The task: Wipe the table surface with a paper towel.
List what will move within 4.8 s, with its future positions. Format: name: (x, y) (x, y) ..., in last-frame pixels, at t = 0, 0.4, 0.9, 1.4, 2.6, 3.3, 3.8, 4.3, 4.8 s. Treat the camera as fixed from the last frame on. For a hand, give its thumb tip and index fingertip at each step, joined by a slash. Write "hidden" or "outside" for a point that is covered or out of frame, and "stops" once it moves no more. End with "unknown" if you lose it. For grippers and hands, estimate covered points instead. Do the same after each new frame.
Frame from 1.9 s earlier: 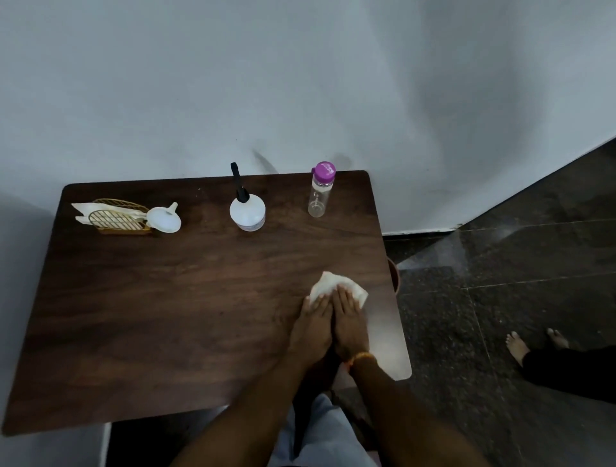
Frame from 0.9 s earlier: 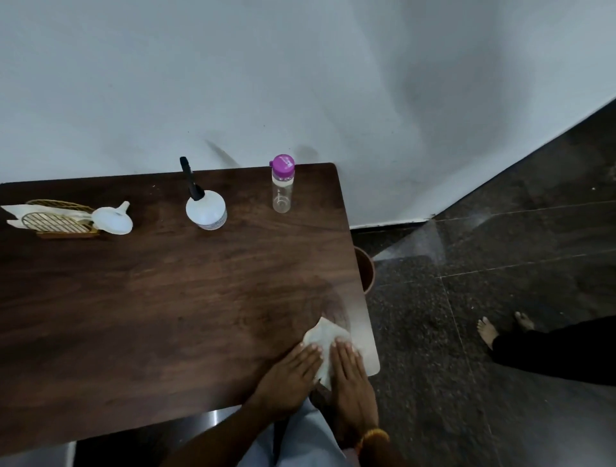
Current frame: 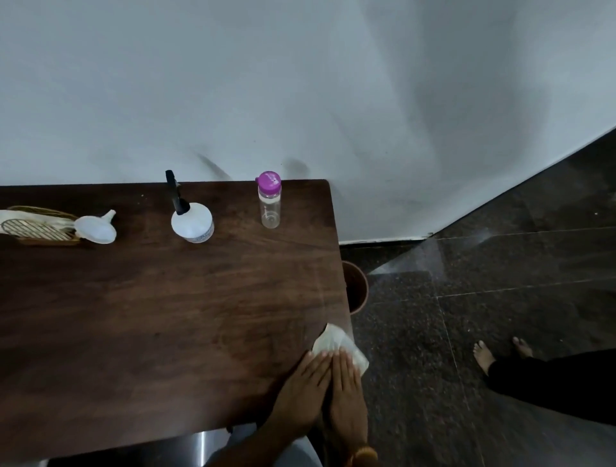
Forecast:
white paper towel: (338, 349) (289, 278) (295, 296) (243, 323) (178, 323) (194, 374) (216, 355) (259, 348) (295, 360)
left hand: (321, 402)/(324, 376) (282, 316)/(280, 287) (281, 330)/(281, 303) (245, 362)/(237, 337) (181, 365)/(175, 341) (187, 416)/(190, 401) (207, 399)/(205, 367) (247, 387)/(246, 352) (285, 407)/(285, 375)
right hand: (323, 392)/(333, 362) (281, 310)/(291, 282) (287, 329)/(298, 302) (241, 364)/(245, 332) (175, 362)/(180, 327) (197, 419)/(196, 381) (213, 393)/(219, 358) (244, 390)/(259, 353) (287, 407)/(299, 369)

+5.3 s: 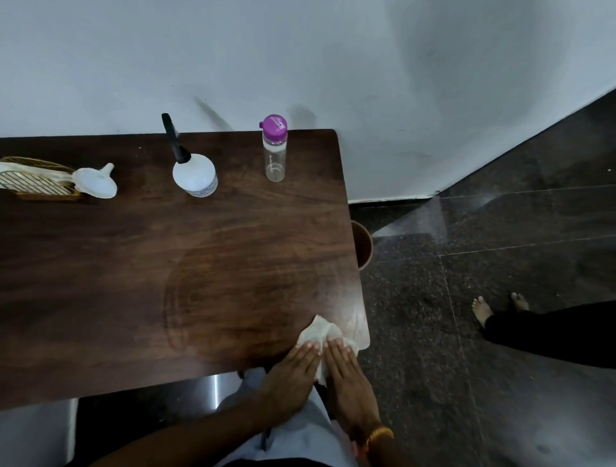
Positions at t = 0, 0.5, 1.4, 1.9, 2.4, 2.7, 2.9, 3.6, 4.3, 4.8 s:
white paper towel: (323, 341) (340, 238) (192, 231) (182, 330) (186, 312) (185, 234) (216, 222) (335, 219) (329, 317) (226, 331)
left hand: (304, 382)/(312, 362) (336, 275)/(333, 243) (187, 263)/(183, 242) (178, 366)/(180, 349) (187, 345)/(180, 329) (185, 263)/(180, 249) (217, 258)/(214, 247) (330, 244)/(328, 222) (317, 366)/(320, 340) (224, 366)/(223, 341)
right hand: (325, 378)/(328, 345) (332, 271)/(340, 243) (197, 260)/(192, 231) (190, 369)/(182, 336) (191, 350)/(188, 316) (193, 264)/(188, 237) (217, 250)/(217, 223) (323, 247)/(336, 223) (312, 361)/(324, 326) (229, 359)/(227, 332)

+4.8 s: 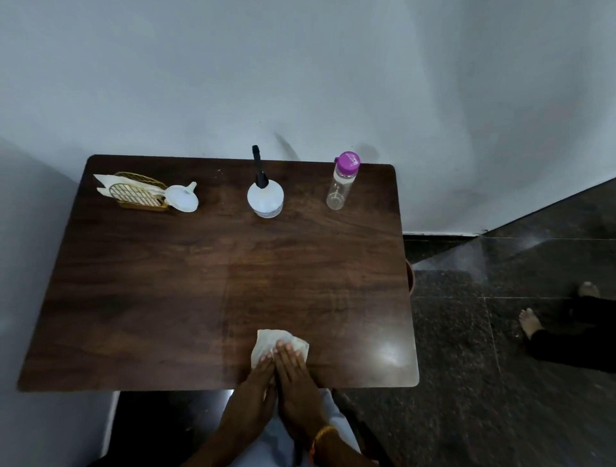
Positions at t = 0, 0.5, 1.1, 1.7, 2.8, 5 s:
white paper towel: (278, 347) (289, 335) (313, 287) (325, 288) (427, 287) (405, 264)
left hand: (275, 381)/(275, 356) (271, 333)/(284, 330) (302, 287)/(301, 278) (309, 287)/(309, 282) (435, 297)/(431, 279) (411, 270)/(405, 267)

